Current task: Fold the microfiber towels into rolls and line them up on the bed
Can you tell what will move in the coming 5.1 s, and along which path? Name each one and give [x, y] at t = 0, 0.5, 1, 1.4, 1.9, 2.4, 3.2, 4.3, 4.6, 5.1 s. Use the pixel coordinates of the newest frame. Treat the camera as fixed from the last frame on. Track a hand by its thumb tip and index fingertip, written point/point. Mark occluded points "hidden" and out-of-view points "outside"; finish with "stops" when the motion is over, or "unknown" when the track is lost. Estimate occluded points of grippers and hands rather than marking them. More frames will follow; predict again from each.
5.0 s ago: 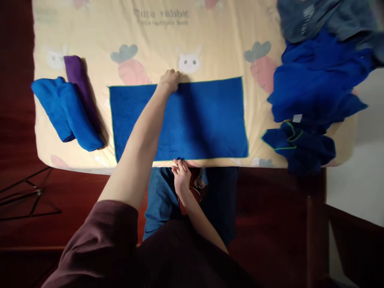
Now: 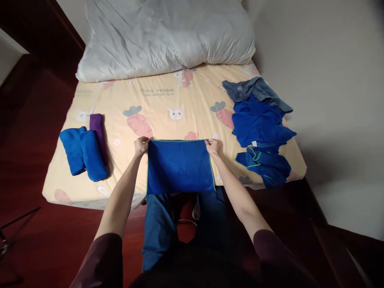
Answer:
left hand: [150, 139]/[150, 140] [153, 143]/[152, 141] [161, 140]/[160, 133] [160, 145]/[156, 136] [154, 181]/[152, 168] [152, 192]/[159, 180] [151, 192]/[157, 186] [148, 181]/[148, 181] [147, 181]/[148, 179] [157, 191]/[161, 180]
right hand: [205, 141]/[206, 144] [202, 142]/[204, 141] [193, 137]/[193, 131] [195, 141]/[198, 133] [210, 168]/[212, 158] [214, 187]/[207, 179] [214, 183]/[207, 182] [212, 176]/[214, 177] [212, 173]/[213, 174] [211, 184]/[206, 175]

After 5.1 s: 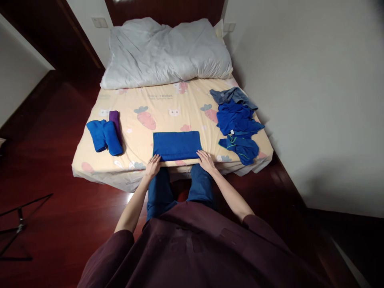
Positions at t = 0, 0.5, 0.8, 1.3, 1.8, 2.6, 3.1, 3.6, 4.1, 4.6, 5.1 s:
blue microfiber towel with green trim: [177, 146] [177, 146] [177, 152] [178, 152] [177, 151] [179, 154] [178, 154] [178, 153] [180, 157] [179, 150] [181, 149]
left hand: [160, 164]/[162, 157] [157, 161]/[161, 154] [153, 167]/[157, 161] [152, 159]/[151, 158] [155, 163]/[156, 157] [154, 166]/[159, 159] [152, 158]/[151, 155] [158, 162]/[159, 154] [155, 164]/[161, 158] [155, 151]/[154, 150] [165, 153]/[165, 146]
right hand: [200, 159]/[196, 152] [200, 156]/[196, 154] [205, 162]/[200, 158] [203, 155]/[203, 158] [203, 159]/[201, 152] [204, 160]/[199, 156] unknown

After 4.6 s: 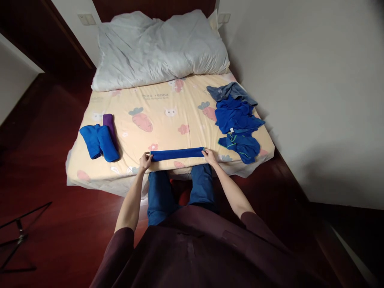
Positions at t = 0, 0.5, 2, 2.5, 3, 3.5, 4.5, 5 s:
blue microfiber towel with green trim: [177, 154] [179, 153] [140, 137] [112, 136] [109, 135] [113, 133] stops
blue microfiber towel with green trim: [242, 146] [242, 146] [242, 146] [242, 146] [242, 146] [242, 146] [234, 149] [200, 174]
left hand: [152, 155]/[151, 154] [163, 157]/[163, 149] [123, 122]/[126, 122] [88, 124]/[88, 121] [92, 124]/[73, 117] [137, 150]/[140, 147] [174, 195]/[178, 189] [159, 195]/[167, 191]
right hand: [200, 150]/[202, 154] [194, 154]/[193, 146] [145, 158]/[147, 154] [113, 154]/[117, 149] unknown

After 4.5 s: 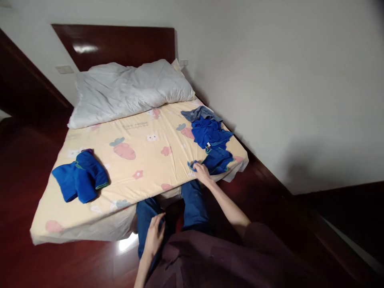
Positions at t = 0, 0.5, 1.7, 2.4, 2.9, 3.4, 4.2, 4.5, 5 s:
blue microfiber towel with green trim: [214, 162] [187, 191] [154, 217] [159, 196] [153, 139] [158, 162] [160, 170] stops
left hand: [166, 222]/[169, 214] [147, 226]/[155, 219] [46, 259]/[63, 246] [58, 218]/[61, 213] unknown
right hand: [196, 169]/[193, 170] [162, 218]/[165, 216] [207, 170]/[204, 170] [215, 160]/[216, 159] [209, 116]/[209, 113] [202, 165]/[199, 165] [175, 176]/[173, 170] [165, 177]/[165, 170] [175, 167]/[175, 160]

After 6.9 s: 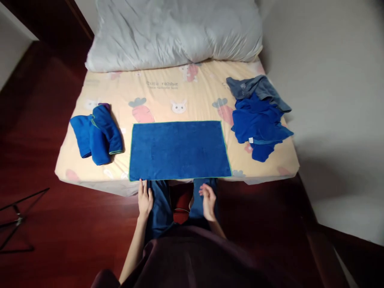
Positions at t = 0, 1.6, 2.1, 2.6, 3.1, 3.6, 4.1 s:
blue microfiber towel with green trim: [179, 150] [179, 150] [180, 150] [196, 143] [182, 153] [192, 195] [178, 128]
left hand: [151, 191]/[147, 178] [182, 120]/[181, 118] [179, 110]/[179, 109] [122, 96]/[122, 88] [21, 101]/[39, 86] [79, 178]/[92, 160] [107, 115]/[107, 111]
right hand: [205, 187]/[203, 183] [179, 181]/[176, 179] [191, 186]/[189, 189] [286, 148]/[287, 138] [348, 130]/[335, 110] [308, 180]/[298, 160] [241, 117]/[244, 112]

